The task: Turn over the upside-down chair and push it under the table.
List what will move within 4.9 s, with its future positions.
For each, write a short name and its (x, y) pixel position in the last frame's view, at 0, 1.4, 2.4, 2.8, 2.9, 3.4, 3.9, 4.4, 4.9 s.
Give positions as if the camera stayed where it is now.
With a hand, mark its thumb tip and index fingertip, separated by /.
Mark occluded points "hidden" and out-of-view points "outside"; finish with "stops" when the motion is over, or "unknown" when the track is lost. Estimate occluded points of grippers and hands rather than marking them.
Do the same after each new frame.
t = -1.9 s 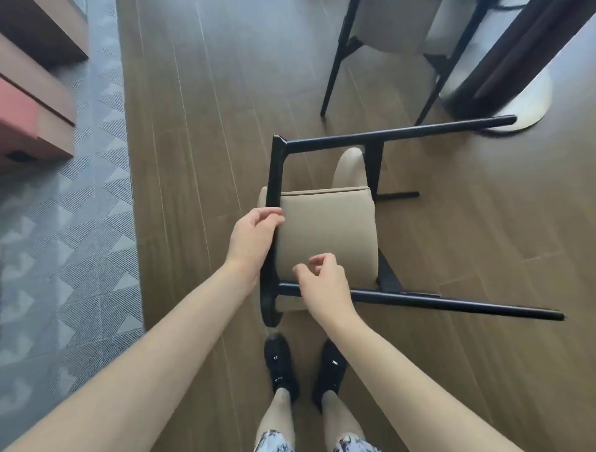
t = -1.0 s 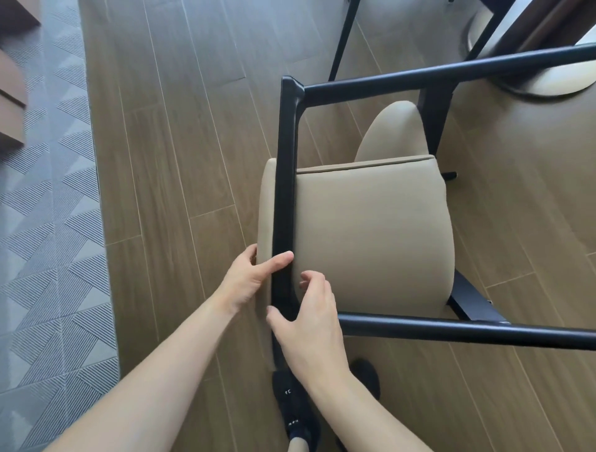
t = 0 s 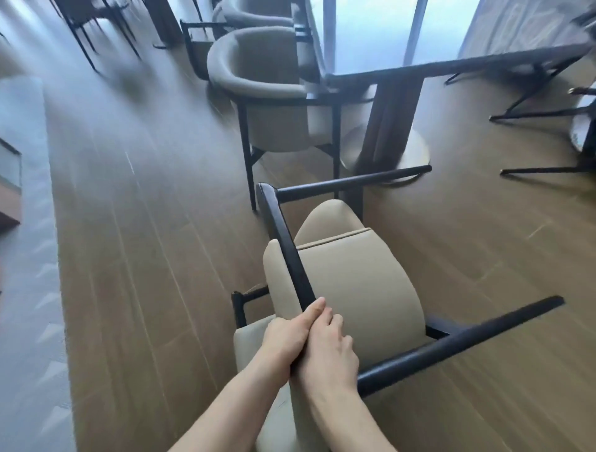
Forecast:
beige armchair with black legs: (340, 303) outside outside outside outside outside outside outside outside
left hand: (330, 292)/(323, 323) outside outside outside outside outside outside outside outside
right hand: (315, 328)/(332, 303) outside outside outside outside outside outside outside outside

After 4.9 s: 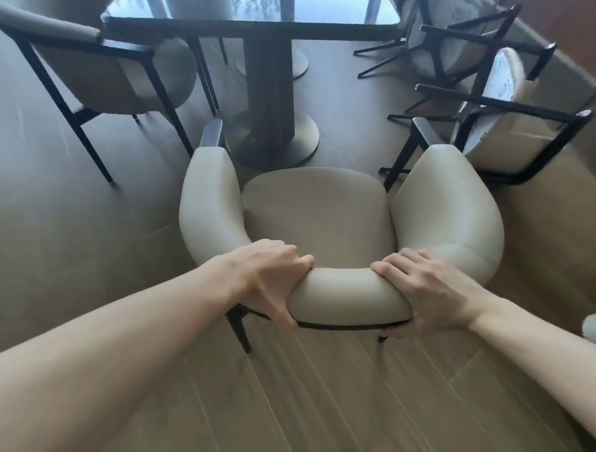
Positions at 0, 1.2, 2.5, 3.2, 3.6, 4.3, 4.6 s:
beige armchair with black legs: (326, 238) (263, 180) (267, 127) (271, 123) (271, 122) (278, 124) (278, 124)
left hand: (296, 330)/(293, 279) (200, 232)/(223, 183) (225, 135)/(238, 104) (232, 132)/(238, 96) (236, 133)/(224, 92) outside unknown
right hand: (386, 334)/(382, 274) (253, 233)/(268, 199) (266, 133)/(271, 108) (269, 127)/(273, 101) (265, 131)/(280, 99) outside outside

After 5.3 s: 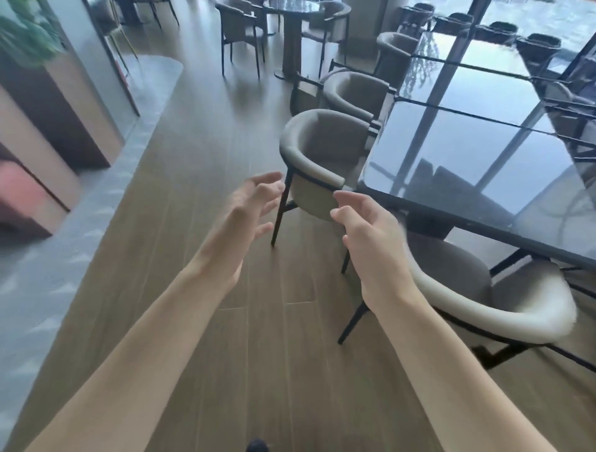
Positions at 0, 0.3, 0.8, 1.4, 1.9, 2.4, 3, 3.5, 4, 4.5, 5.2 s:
left hand: (274, 187)/(284, 171) (241, 159)/(258, 153) (285, 70)/(296, 69) (230, 24)/(242, 25) outside outside outside outside outside outside outside
right hand: (332, 208)/(328, 188) (300, 183)/(302, 164) (307, 104)/(309, 94) (250, 52)/(254, 46) (218, 15)/(220, 8) outside outside outside outside outside outside

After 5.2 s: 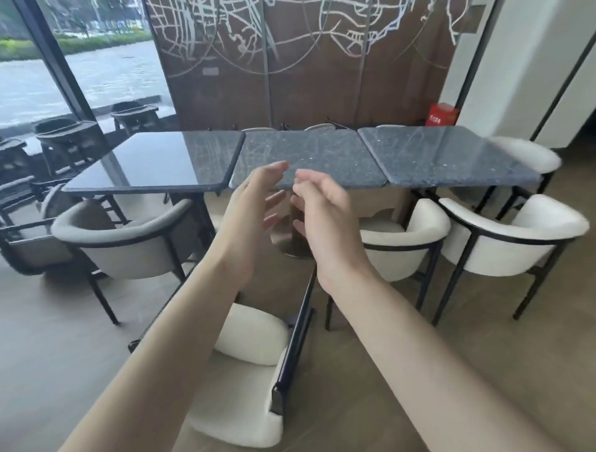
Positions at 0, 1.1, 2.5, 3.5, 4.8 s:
beige armchair with black legs: (242, 363) (242, 363) (242, 363) (242, 374) (221, 352)
left hand: (280, 177)/(297, 167) (80, 367)/(132, 352) (177, 380)/(181, 387) (199, 412)/(201, 412) (162, 395)/(154, 414)
right hand: (301, 192)/(291, 175) (149, 347)/(147, 324) (206, 397)/(205, 395) (237, 430)/(247, 430) (220, 408)/(222, 428)

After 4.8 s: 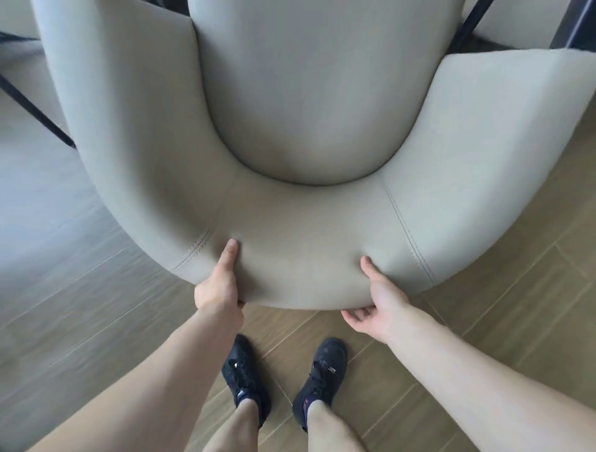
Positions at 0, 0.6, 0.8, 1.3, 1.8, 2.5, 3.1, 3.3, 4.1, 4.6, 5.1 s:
beige armchair with black legs: (312, 163) (318, 2) outside outside outside outside outside outside outside outside outside
left hand: (236, 238)/(226, 266) (291, 122)/(244, 63) (304, 77)/outside outside outside outside outside outside outside outside unknown
right hand: (358, 251)/(360, 276) (397, 69)/(419, 122) outside/(421, 45) outside (358, 3)/outside outside outside outside outside outside unknown

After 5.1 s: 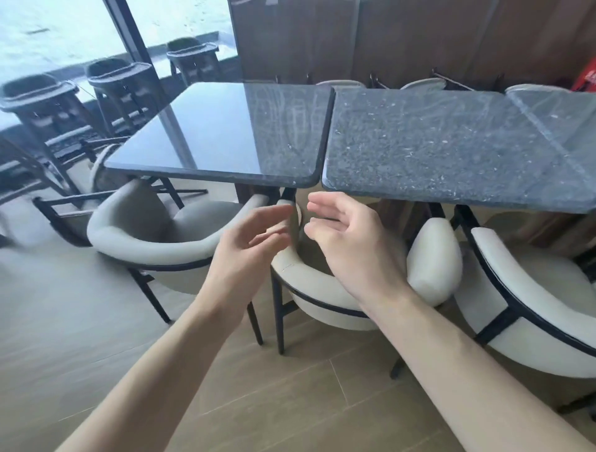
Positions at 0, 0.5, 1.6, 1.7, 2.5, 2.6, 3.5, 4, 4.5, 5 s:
left hand: (285, 237)/(296, 208) (12, 210)/(18, 160) outside outside outside outside outside outside outside outside
right hand: (313, 221)/(305, 194) (82, 203)/(67, 169) outside outside outside outside outside outside outside outside

